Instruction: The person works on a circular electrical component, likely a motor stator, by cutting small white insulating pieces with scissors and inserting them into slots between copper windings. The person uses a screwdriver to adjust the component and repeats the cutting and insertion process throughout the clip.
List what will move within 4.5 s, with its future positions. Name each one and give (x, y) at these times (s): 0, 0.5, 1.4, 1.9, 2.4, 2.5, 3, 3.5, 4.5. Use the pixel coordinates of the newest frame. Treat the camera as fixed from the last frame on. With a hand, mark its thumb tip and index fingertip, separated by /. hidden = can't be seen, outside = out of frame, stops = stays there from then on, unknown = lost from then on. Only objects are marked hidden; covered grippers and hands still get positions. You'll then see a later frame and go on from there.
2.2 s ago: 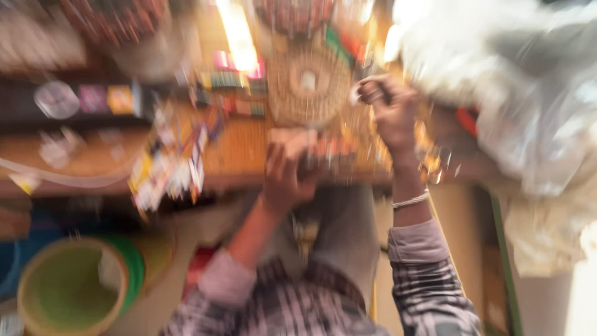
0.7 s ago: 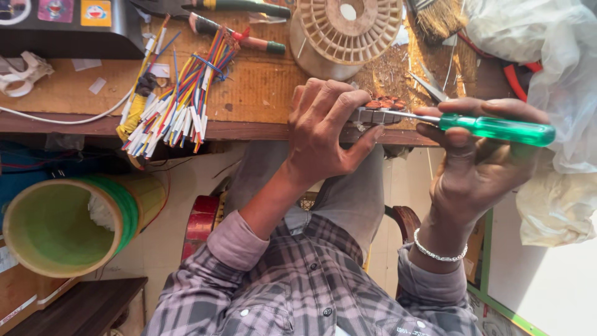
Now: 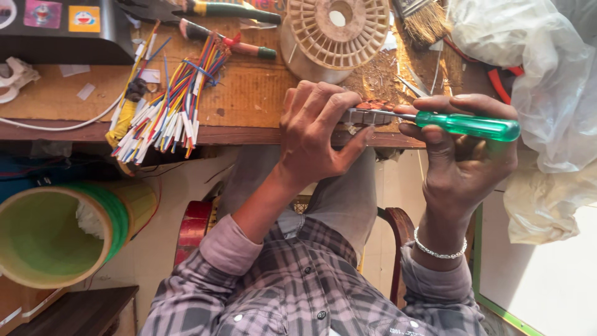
round motor stator with copper windings: (359, 114) (356, 102) (358, 92) (355, 86) (354, 85) (356, 87) (338, 86) (344, 88) (348, 91)
green-handled screwdriver: (443, 122) (438, 63) (439, 96) (426, 115) (452, 111) (506, 94) (421, 76) (401, 92) (401, 92)
left hand: (369, 128)/(356, 98) (366, 121)/(366, 86) (362, 110)/(369, 71) (368, 102)/(368, 65) (362, 100)/(364, 62) (359, 106)/(360, 66) (337, 102)/(336, 69) (343, 106)/(341, 71) (349, 106)/(362, 65)
right hand: (430, 119)/(460, 103) (422, 71)/(447, 35) (427, 93)/(456, 61) (410, 111)/(425, 91) (443, 100)/(453, 85) (475, 92)/(487, 74) (413, 96)/(429, 72) (356, 113)/(366, 91) (440, 98)/(434, 89)

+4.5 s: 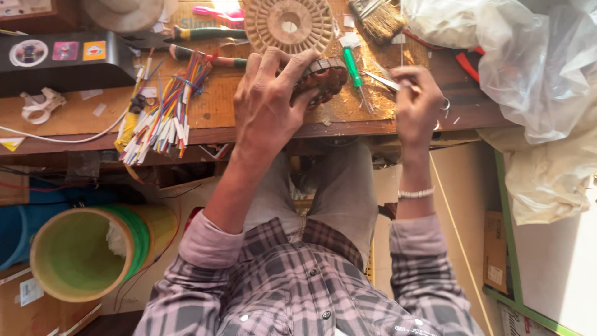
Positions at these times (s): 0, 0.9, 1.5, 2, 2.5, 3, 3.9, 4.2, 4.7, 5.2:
round motor stator with copper windings: (314, 82) (310, 81) (312, 96) stops
metal scissors: (392, 85) (392, 85) (392, 85) (392, 85) (392, 85) (426, 123) (354, 187) (349, 184) (346, 184) (405, 155)
small white insulating piece: hidden hidden (380, 45) (360, 178) (345, 177) (353, 169) (345, 157) (342, 156) (335, 155) (342, 152)
left hand: (314, 93)/(314, 54) (303, 86)/(314, 38) (316, 131)/(315, 108) (350, 181)/(353, 175) (338, 177)/(342, 172) (347, 167)/(351, 163) (342, 151)/(345, 152) (339, 150)/(341, 150) (332, 149)/(335, 150) (335, 150)/(336, 147)
right hand: (405, 82)/(397, 75) (362, 23)/(361, 26) (383, 42)/(387, 40) (378, 169)/(381, 150) (426, 135)/(444, 109) (457, 138)/(439, 131) (352, 239)/(338, 214) (349, 236)/(337, 213) (350, 232)/(338, 216) (366, 195)/(365, 169)

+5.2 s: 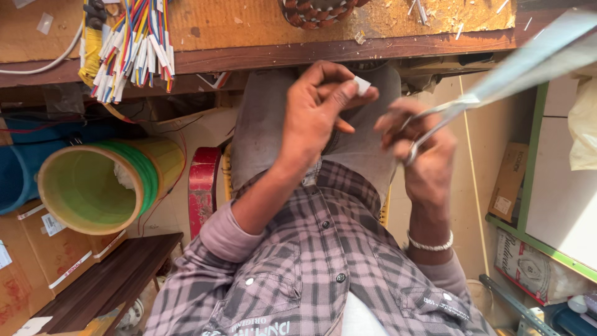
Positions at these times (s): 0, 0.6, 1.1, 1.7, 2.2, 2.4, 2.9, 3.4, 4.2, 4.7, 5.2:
metal scissors: (476, 98) (493, 79) (366, 133) (363, 136) (490, 72) (506, 20) outside outside stops
small white insulating piece: (361, 86) (388, 99) (361, 87) (359, 87) (340, 87) (332, 101) (345, 106) (344, 103) (344, 105) (357, 96) (352, 107)
left hand: (351, 83)/(353, 80) (379, 102)/(383, 89) (354, 84)/(356, 81) (353, 80)/(355, 79) (329, 90)/(338, 70) (322, 102)/(328, 90) (334, 107)/(340, 99) (335, 102)/(338, 94) (336, 106)/(338, 105) (350, 116)/(346, 98) (339, 113)/(339, 97)
right hand: (391, 148)/(392, 109) (393, 114)/(406, 90) (361, 195)/(348, 162) (355, 193)/(347, 160) (457, 136)/(462, 110) (506, 74)/(528, 44) (489, 26)/(500, 12) (352, 98)/(354, 84) (347, 101)/(354, 95) (364, 93)/(366, 92) (356, 101)/(365, 94)

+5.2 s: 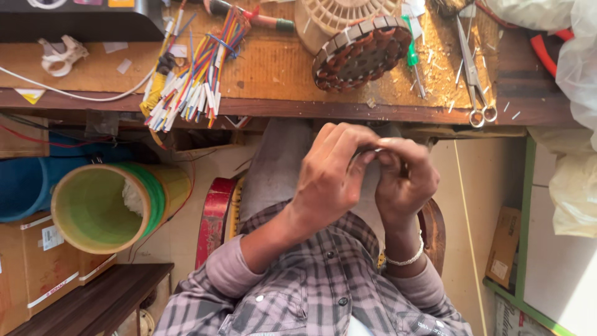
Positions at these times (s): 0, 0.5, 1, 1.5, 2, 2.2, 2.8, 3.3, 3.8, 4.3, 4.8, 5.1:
round motor stator with copper windings: (362, 54) (362, 54) (362, 54) (362, 54) (362, 54) (362, 54) (362, 54) (372, 41) (365, 51) (360, 54) (367, 61) (374, 56)
small white insulating piece: (378, 150) (364, 157) (362, 153) (367, 135) (369, 135) (380, 145) (376, 156) (408, 14) (387, 51) (389, 55) (381, 64) (383, 58)
left hand: (368, 153)/(372, 141) (359, 161)/(361, 155) (354, 153)/(354, 146) (358, 140)/(356, 132) (360, 149)/(363, 120) (368, 154)/(377, 132) (368, 161)/(367, 158) (373, 54)/outside (366, 61)/(373, 4) (371, 73)/(369, 10) (371, 70)/(376, 39) (377, 68)/(376, 35)
right hand: (380, 146)/(388, 141) (365, 154)/(373, 156) (363, 147)/(370, 143) (373, 136)/(371, 132) (380, 133)/(379, 129) (388, 146)/(386, 144) (382, 157)/(379, 153) (419, 12)/(429, 8) (398, 46)/(393, 43) (395, 56)/(403, 52) (397, 65)/(394, 65) (394, 59)/(393, 60)

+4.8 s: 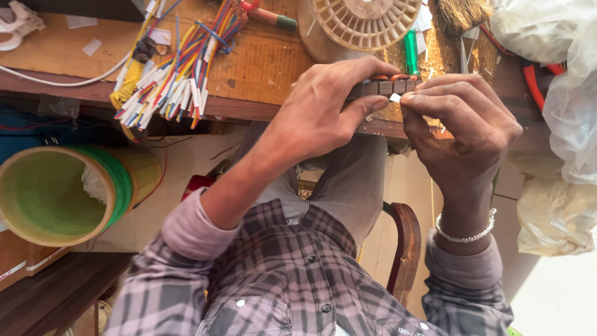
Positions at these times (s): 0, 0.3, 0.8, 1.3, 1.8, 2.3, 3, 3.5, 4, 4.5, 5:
round motor stator with copper windings: (378, 90) (385, 85) (379, 78) (374, 71) (374, 72) (370, 90) (376, 99) (373, 100) (380, 113) (384, 118) (389, 102)
small white insulating piece: (396, 98) (397, 92) (394, 83) (392, 78) (391, 80) (382, 100) (385, 109) (389, 106) (393, 121) (396, 128) (400, 104)
left hand: (383, 101)/(391, 70) (388, 99)/(391, 65) (389, 90)/(386, 58) (386, 85)/(386, 52) (386, 87)/(388, 56) (372, 101)/(383, 67) (387, 114)/(382, 74) (389, 114)/(375, 85) (391, 128)/(388, 91) (397, 129)/(392, 98) (395, 114)/(391, 86)
right hand: (410, 100)/(409, 103) (408, 94)/(409, 97) (401, 89)/(394, 81) (399, 86)/(395, 79) (403, 89)/(395, 80) (387, 109)/(431, 77) (383, 116)/(398, 78) (386, 112)/(397, 81) (392, 125)/(405, 93) (389, 130)/(403, 107) (394, 115)/(416, 86)

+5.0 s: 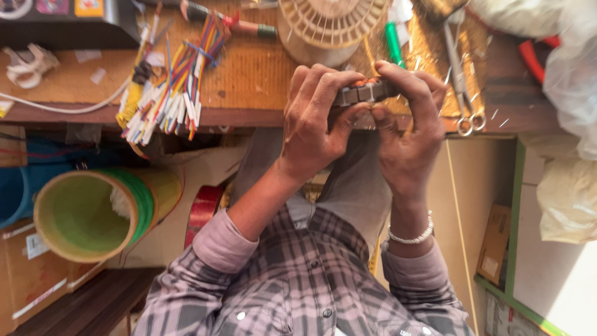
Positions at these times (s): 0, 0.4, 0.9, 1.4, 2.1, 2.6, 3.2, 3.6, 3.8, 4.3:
round motor stator with copper windings: (362, 93) (360, 67) (364, 67) (353, 68) (337, 67) (349, 64) (350, 61) (348, 65) (344, 63) (342, 58)
small white insulating piece: (369, 94) (370, 62) (360, 62) (350, 62) hidden hidden hidden hidden hidden hidden
left hand: (367, 105)/(357, 78) (363, 82)/(361, 38) (364, 77)/(362, 38) (347, 80)/(345, 44) (320, 87)/(307, 51) (340, 81)/(347, 39) (354, 77)/(364, 34) (356, 75)/(361, 29) (353, 79)/(352, 30) (339, 75)/outside
right hand: (366, 106)/(384, 74) (386, 101)/(379, 71) (372, 83)/(375, 68) (384, 92)/(413, 59) (354, 76)/(362, 38) (350, 99)/(370, 64) (371, 93)/(372, 73) (383, 98)/(388, 64) (432, 64)/(425, 54) (402, 42)/(415, 38)

